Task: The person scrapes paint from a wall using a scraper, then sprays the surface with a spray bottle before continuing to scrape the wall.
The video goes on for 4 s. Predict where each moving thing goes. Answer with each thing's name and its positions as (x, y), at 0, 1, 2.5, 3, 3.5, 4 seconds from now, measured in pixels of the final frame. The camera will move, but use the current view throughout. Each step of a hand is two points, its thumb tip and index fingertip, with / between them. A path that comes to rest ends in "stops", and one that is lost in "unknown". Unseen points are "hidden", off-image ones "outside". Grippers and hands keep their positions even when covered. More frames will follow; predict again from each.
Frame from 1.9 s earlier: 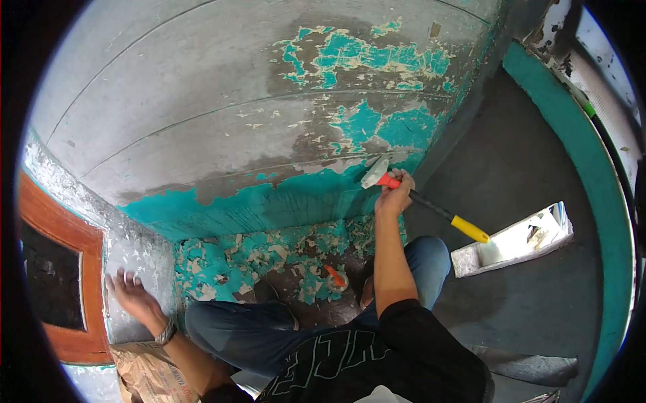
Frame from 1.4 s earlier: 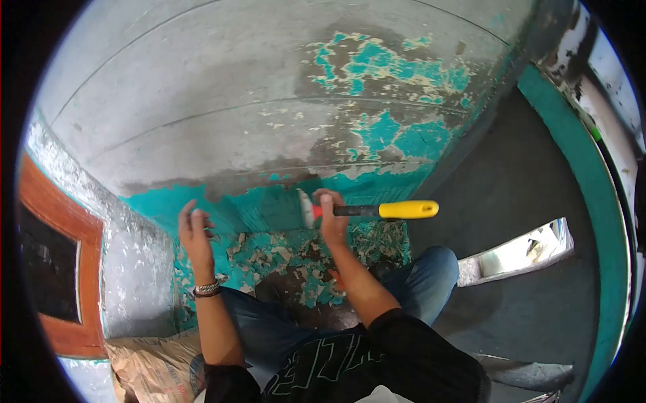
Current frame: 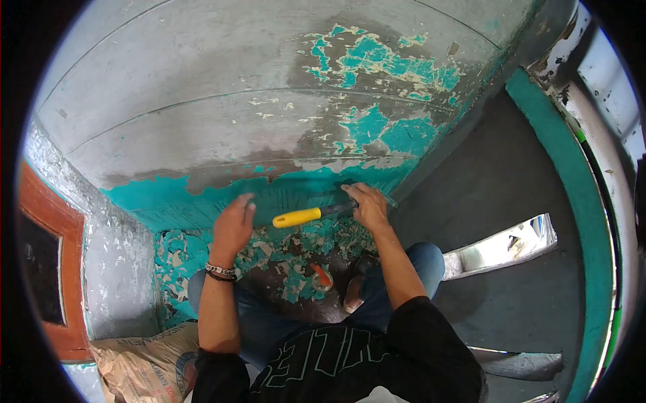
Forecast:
long paint scraper with yellow grip: (333, 211) (316, 217) (335, 211) (336, 215) (373, 207) (379, 194)
left hand: (259, 213)/(252, 199) (283, 261)/(287, 237) (306, 242)/(304, 222) (310, 253)/(307, 230) (352, 235)/(350, 216) (360, 208)/(350, 199)
right hand: (357, 205)/(343, 184) (333, 202)/(319, 190) (352, 199)/(346, 183) (349, 201)/(344, 185) (386, 196)/(385, 179) (392, 190)/(393, 172)

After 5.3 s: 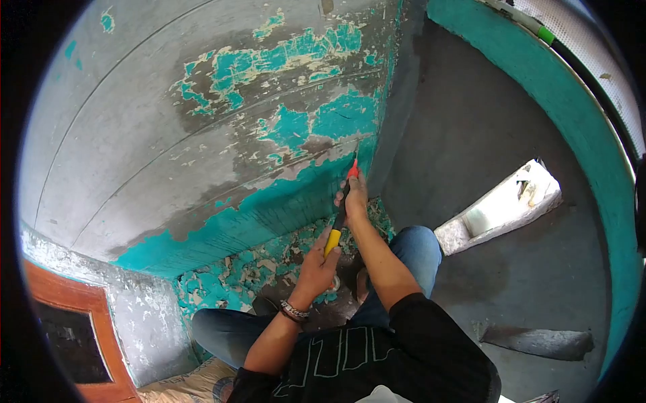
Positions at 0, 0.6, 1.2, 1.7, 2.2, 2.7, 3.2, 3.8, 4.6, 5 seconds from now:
long paint scraper with yellow grip: (343, 207) (328, 198) (342, 201) (344, 201) (337, 204) (344, 213) (342, 201) (327, 202) (309, 241) (321, 250)
clear spray bottle with orange trigger: (332, 282) (332, 282) (332, 282) (332, 282) (332, 282) (332, 282) (332, 282) (332, 282) (323, 285) (355, 285)
left hand: (335, 246)/(327, 224) (308, 224)/(311, 212) (328, 239)/(329, 224) (335, 243)/(332, 223) (330, 244)/(330, 229) (336, 245)/(333, 232) (332, 242)/(326, 227) (311, 230)/(309, 220) (298, 278)/(290, 257) (320, 285)/(311, 283)
right hand: (351, 177)/(356, 166) (343, 166)/(354, 158) (350, 171)/(359, 159) (349, 170)/(353, 160) (347, 239)/(356, 223) (349, 229)/(355, 211) (343, 187)/(347, 177) (333, 182)/(350, 173) (316, 282)/(321, 264) (357, 273)/(352, 266)

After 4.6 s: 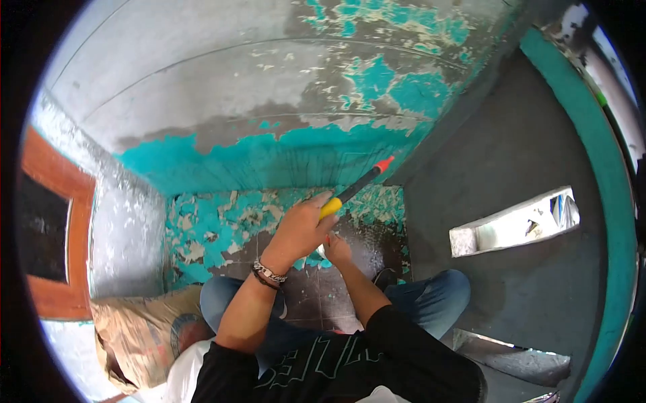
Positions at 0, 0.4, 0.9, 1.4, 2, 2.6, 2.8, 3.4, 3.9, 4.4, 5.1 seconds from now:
long paint scraper with yellow grip: (359, 184) (354, 204) (359, 225) (367, 233) (358, 261) (368, 244) (366, 253) (363, 213) (355, 192) (362, 172) (369, 171)
clear spray bottle with orange trigger: (324, 249) (363, 256) (378, 270) (391, 257) (380, 251) (401, 231) (401, 236) (417, 245) (358, 269) (342, 266) (352, 267)
left hand: (336, 218)/(332, 195) (339, 239)/(329, 236) (356, 255)/(358, 256) (363, 263)/(361, 264) (356, 273)/(345, 282) (358, 269)/(346, 273) (361, 270)/(348, 276) (354, 242)/(343, 238) (329, 236)/(321, 226) (333, 212)/(327, 209) (341, 208)/(330, 206)
right hand: (322, 242)/(331, 226) (376, 241)/(373, 233) (402, 255)/(402, 239) (412, 228)/(417, 214) (391, 215)/(392, 210) (425, 192)/(424, 189) (415, 195)/(416, 190) (430, 211)/(433, 200) (357, 254)/(366, 239) (347, 261)/(349, 248) (385, 163)/(379, 159)

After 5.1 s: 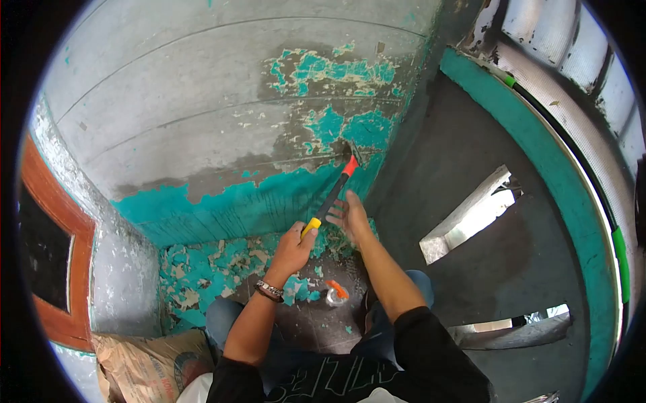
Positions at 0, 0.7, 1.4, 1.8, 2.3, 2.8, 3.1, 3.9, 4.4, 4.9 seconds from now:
long paint scraper with yellow grip: (332, 196) (322, 189) (318, 180) (337, 165) (335, 199) (331, 198) (330, 189) (336, 198) (335, 193) (339, 189)
left hand: (314, 228)/(306, 230) (303, 217)/(297, 215) (298, 198)/(288, 199) (323, 175)/(308, 178) (322, 228)/(313, 225) (316, 224)/(308, 226) (314, 211)/(304, 218) (325, 227)/(318, 230) (322, 224)/(314, 228) (326, 221)/(318, 223)
right hand: (346, 192)/(342, 191) (339, 165)/(332, 167) (341, 157)/(333, 162) (357, 153)/(347, 155) (351, 174)/(343, 175) (347, 174)/(342, 173) (349, 167)/(348, 164) (350, 169)/(342, 173) (348, 167)/(340, 171) (354, 164)/(348, 169)

